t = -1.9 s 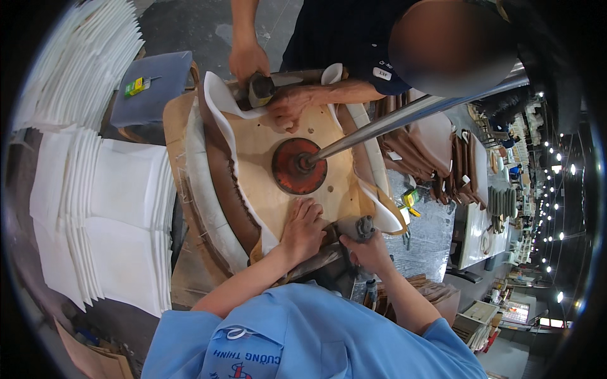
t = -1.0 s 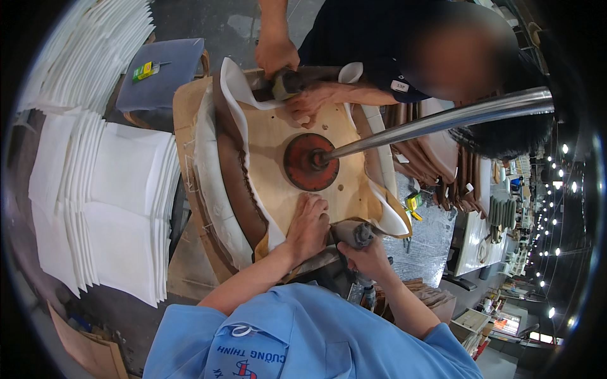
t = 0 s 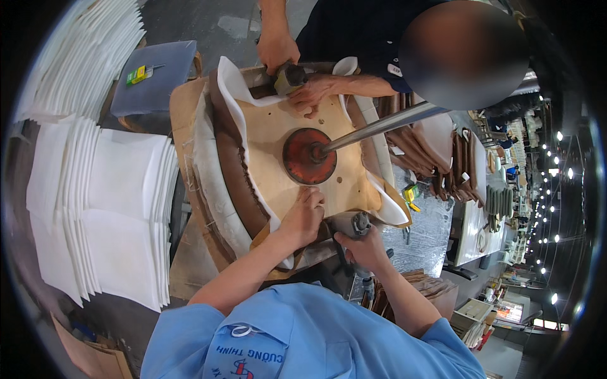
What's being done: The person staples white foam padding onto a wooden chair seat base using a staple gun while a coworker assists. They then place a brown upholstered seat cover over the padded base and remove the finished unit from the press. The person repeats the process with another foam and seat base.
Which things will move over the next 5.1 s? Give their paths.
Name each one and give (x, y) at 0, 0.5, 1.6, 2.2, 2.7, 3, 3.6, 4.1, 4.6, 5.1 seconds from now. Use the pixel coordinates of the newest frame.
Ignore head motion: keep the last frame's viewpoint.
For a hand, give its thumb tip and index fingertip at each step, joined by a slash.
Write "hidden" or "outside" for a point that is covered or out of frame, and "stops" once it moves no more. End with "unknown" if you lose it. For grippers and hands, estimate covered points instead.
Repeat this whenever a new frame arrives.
grey pneumatic staple gun: (349, 226) (341, 228) (378, 250) (376, 243) (389, 244) stops
padded square seat mold on board: (286, 171) (286, 171) (286, 171) (286, 171) (286, 171) (292, 165) (294, 160) stops
left hand: (320, 219)/(321, 214) (317, 215)/(320, 211) (306, 259)/(316, 237) (313, 257)/(316, 230) (318, 252)/(320, 230) (329, 267)/(335, 252) (264, 259)/(258, 237) (260, 256)/(254, 232) unknown
right hand: (337, 235)/(343, 234) (328, 236)/(335, 233) (377, 237)/(376, 239) (384, 235)/(385, 236) (399, 200)/(406, 191) (371, 199)/(387, 180) (368, 196)/(378, 184) stops

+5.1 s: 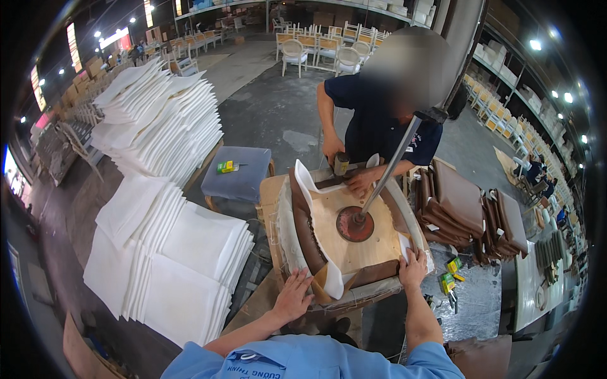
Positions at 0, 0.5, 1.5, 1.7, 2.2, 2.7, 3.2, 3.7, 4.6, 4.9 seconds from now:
left hand: (313, 296)/(312, 275) (315, 297)/(313, 277) (313, 284)/(310, 269) (313, 282)/(311, 268) (320, 262)/(322, 247) (316, 265)/(320, 253) stops

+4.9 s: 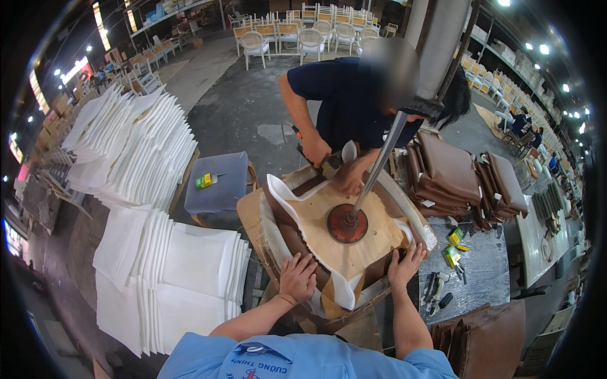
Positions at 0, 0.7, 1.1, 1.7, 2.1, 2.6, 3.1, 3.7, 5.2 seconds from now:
plywood chair seat with foam and brown cover: (341, 229) (341, 229) (343, 230) (342, 231) (339, 230) (337, 229) (340, 230) (337, 229) (367, 193)

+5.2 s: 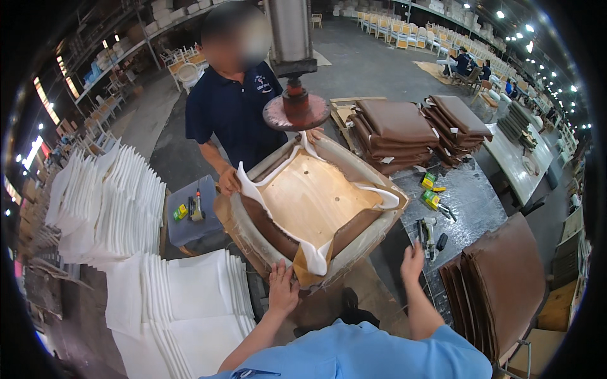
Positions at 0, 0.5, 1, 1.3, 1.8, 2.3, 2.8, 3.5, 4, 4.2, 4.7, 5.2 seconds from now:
left hand: (298, 280)/(293, 262) (290, 274)/(280, 263) (314, 268)/(308, 262) (311, 267)/(306, 262) (301, 264)/(298, 259) (317, 263)/(313, 249) (328, 269)/(325, 253) (331, 271)/(327, 252) stops
right hand: (407, 246)/(415, 236) (378, 189)/(377, 187) (376, 198)/(381, 186) (379, 200)/(383, 187) (380, 207)/(385, 193) (378, 222)/(384, 206) (377, 223)/(385, 207) (376, 219)/(384, 203) (377, 219)/(384, 203) (377, 219)/(384, 204) (375, 221)/(383, 205) (363, 184)/(370, 169)

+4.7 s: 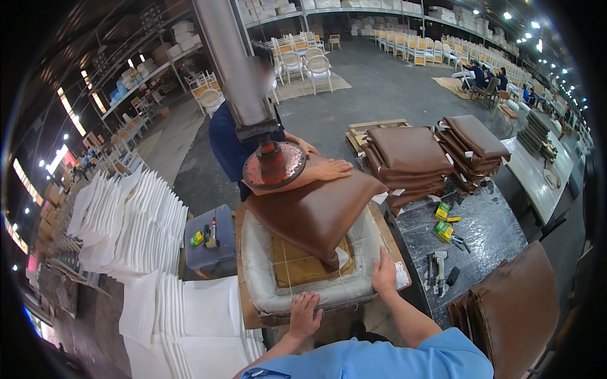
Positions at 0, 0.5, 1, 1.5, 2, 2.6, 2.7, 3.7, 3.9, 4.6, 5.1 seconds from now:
padded square seat mold on board: (313, 258) (311, 257) (308, 257) (310, 247) (311, 244) (311, 245) (315, 246) (310, 245) stops
brown leather sheet with tan backing: (518, 303) (518, 303) (518, 303) (518, 303) (518, 303) (518, 303) (518, 303) (533, 293) (533, 294) (549, 286) (453, 306)
left hand: (323, 309)/(320, 291) (325, 311)/(321, 293) (312, 305)/(308, 293) (333, 300)/(328, 284) (348, 311)/(342, 286) (308, 318)/(312, 294) (307, 318)/(309, 294) (302, 303)/(300, 281) (304, 299)/(303, 277) (423, 284)/(440, 261) (369, 292)/(389, 284)
right hand: (374, 261)/(383, 244) (364, 222)/(373, 207) (365, 234)/(376, 219) (366, 245)/(378, 229) (353, 272)/(375, 254) (376, 249)/(391, 233) (376, 256)/(392, 241) (511, 275)/(514, 279) (513, 277)/(511, 280) (536, 286)/(536, 287) (499, 376)/(518, 362)

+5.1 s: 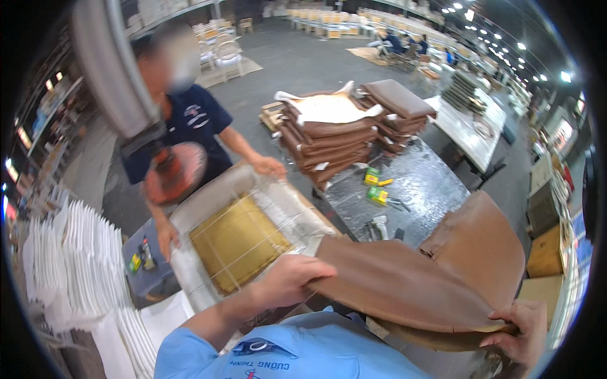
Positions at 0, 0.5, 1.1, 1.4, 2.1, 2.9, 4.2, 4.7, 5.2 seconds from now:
brown leather sheet with tan backing: (413, 289) hidden (219, 250) (222, 246) (224, 253) (232, 257) (206, 275) (206, 275) hidden
left hand: (314, 286)/(333, 274) outside/(136, 369) (149, 226)/(146, 227) (144, 226)/(133, 223) (223, 317)/(196, 312) (205, 322)/(208, 323) (226, 348)/(230, 349) (232, 374)/(219, 377) (236, 377)/(222, 377)
right hand: (487, 335)/(502, 317) (479, 157)/(477, 158) (247, 145)/(250, 141) (246, 138)/(249, 126) (316, 256)/(310, 254) (329, 229)/(332, 227) (245, 324)/(234, 322) (257, 316)/(250, 309) (261, 316)/(253, 305)

